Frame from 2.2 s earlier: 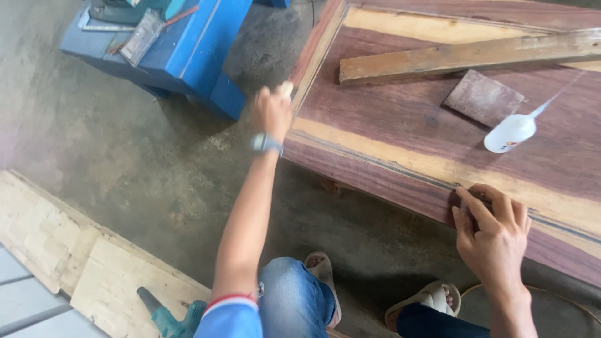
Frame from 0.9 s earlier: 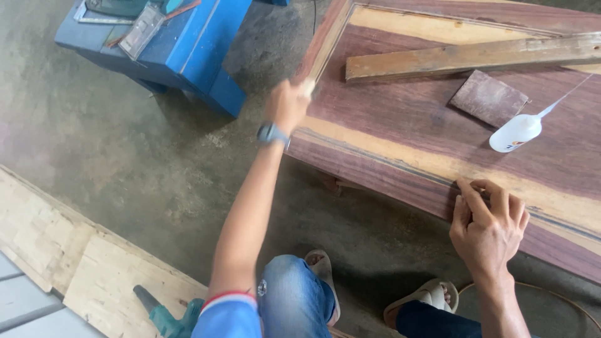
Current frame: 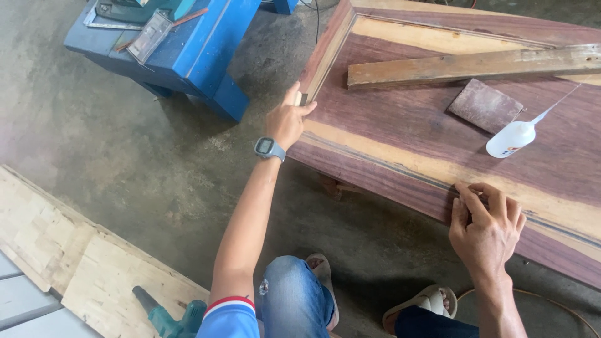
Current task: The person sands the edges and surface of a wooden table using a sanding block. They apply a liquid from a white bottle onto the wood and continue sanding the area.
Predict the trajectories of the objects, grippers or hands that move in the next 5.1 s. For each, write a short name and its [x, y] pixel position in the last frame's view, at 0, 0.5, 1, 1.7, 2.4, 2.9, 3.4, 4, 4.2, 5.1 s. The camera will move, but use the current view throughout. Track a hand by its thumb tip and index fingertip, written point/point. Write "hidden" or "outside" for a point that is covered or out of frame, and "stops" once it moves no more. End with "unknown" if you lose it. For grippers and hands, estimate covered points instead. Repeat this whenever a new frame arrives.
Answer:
small wooden sanding block: [300, 100] [297, 157] [261, 162] [248, 163] stops
left hand: [305, 111]/[316, 106] [294, 155]/[281, 133] [250, 158]/[236, 140] [238, 158]/[230, 141] [241, 157]/[235, 139] [243, 156]/[239, 139] stops
right hand: [460, 201]/[459, 186] [385, 194]/[389, 173] [334, 125]/[328, 105] [340, 137]/[337, 105] [309, 133]/[320, 102] [312, 126]/[311, 99] [307, 126]/[328, 102] [309, 125]/[329, 102] [305, 123]/[323, 100] [315, 125]/[342, 99]

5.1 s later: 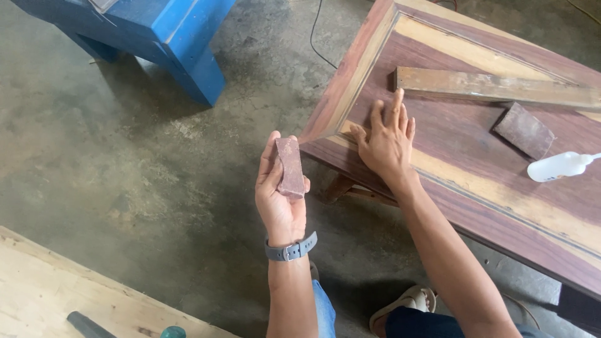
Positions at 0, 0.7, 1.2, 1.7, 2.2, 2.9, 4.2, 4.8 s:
small wooden sanding block: [290, 167] [301, 160] [352, 149] [344, 116] [346, 118] [357, 109] [362, 145] [355, 109]
left hand: [279, 157]/[275, 133] [300, 155]/[267, 136] [351, 160]/[348, 146] [341, 122]/[339, 112] [347, 122]/[348, 109] [351, 118]/[350, 105] [361, 154]/[360, 135] [354, 120]/[350, 107]
right hand: [349, 128]/[378, 103] [449, 194]/[481, 161] [459, 204]/[471, 176] [449, 220]/[458, 192] [445, 228]/[457, 196] [443, 233]/[454, 197] stops

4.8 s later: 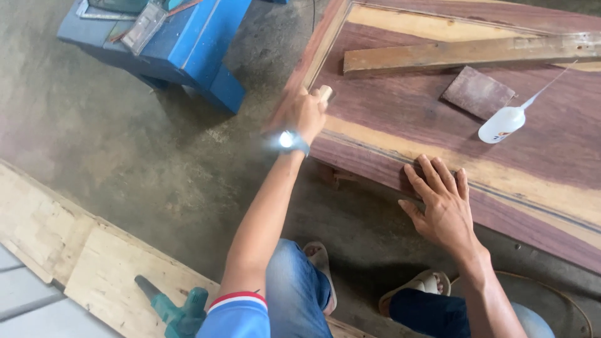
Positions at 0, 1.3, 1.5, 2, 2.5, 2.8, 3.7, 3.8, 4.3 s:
small wooden sanding block: [323, 95] [322, 89] [327, 105] [325, 89] [325, 92] [320, 92] [326, 86] [327, 87] [268, 142]
left hand: [323, 105]/[319, 94] [315, 104]/[316, 88] [321, 116]/[323, 104] [318, 100]/[319, 88] [322, 101]/[319, 90] [316, 103]/[313, 92] [326, 104]/[324, 90] [322, 98]/[319, 91] [270, 142]/[268, 141]
right hand: [400, 204]/[405, 167] [398, 206]/[403, 168] [396, 206]/[403, 167] [397, 207]/[404, 168] [398, 207]/[403, 168] [398, 208]/[402, 168] [397, 207]/[402, 168] [398, 207]/[402, 168] [355, 166]/[380, 136]

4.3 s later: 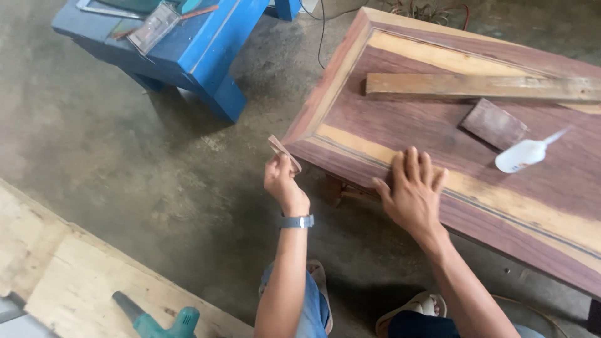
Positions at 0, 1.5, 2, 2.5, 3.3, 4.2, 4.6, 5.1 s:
small wooden sanding block: [285, 154] [272, 156] stops
left hand: [287, 155]/[284, 153] [267, 158]/[272, 155] stops
right hand: [372, 182]/[396, 154] [333, 126]/[346, 97] [328, 129]/[335, 102] [330, 141]/[336, 122] [328, 130]/[338, 107] [322, 135]/[337, 114] [322, 131]/[341, 111] [319, 129]/[334, 106]

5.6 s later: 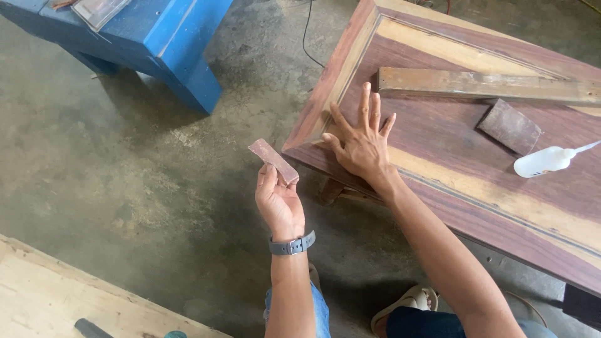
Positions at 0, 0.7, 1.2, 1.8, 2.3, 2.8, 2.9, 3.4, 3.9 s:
left hand: [268, 165]/[272, 159] [267, 165]/[271, 158] [268, 165]/[271, 161] [268, 164]/[271, 161] [277, 159]/[277, 156] [280, 163]/[281, 159] [279, 162]/[279, 158] stops
right hand: [322, 134]/[331, 106] [321, 134]/[331, 108] [320, 131]/[333, 104] [317, 133]/[328, 107] [333, 171]/[330, 141] [314, 124]/[323, 106] [315, 121]/[326, 105] [318, 126]/[325, 102] [330, 127]/[334, 105]

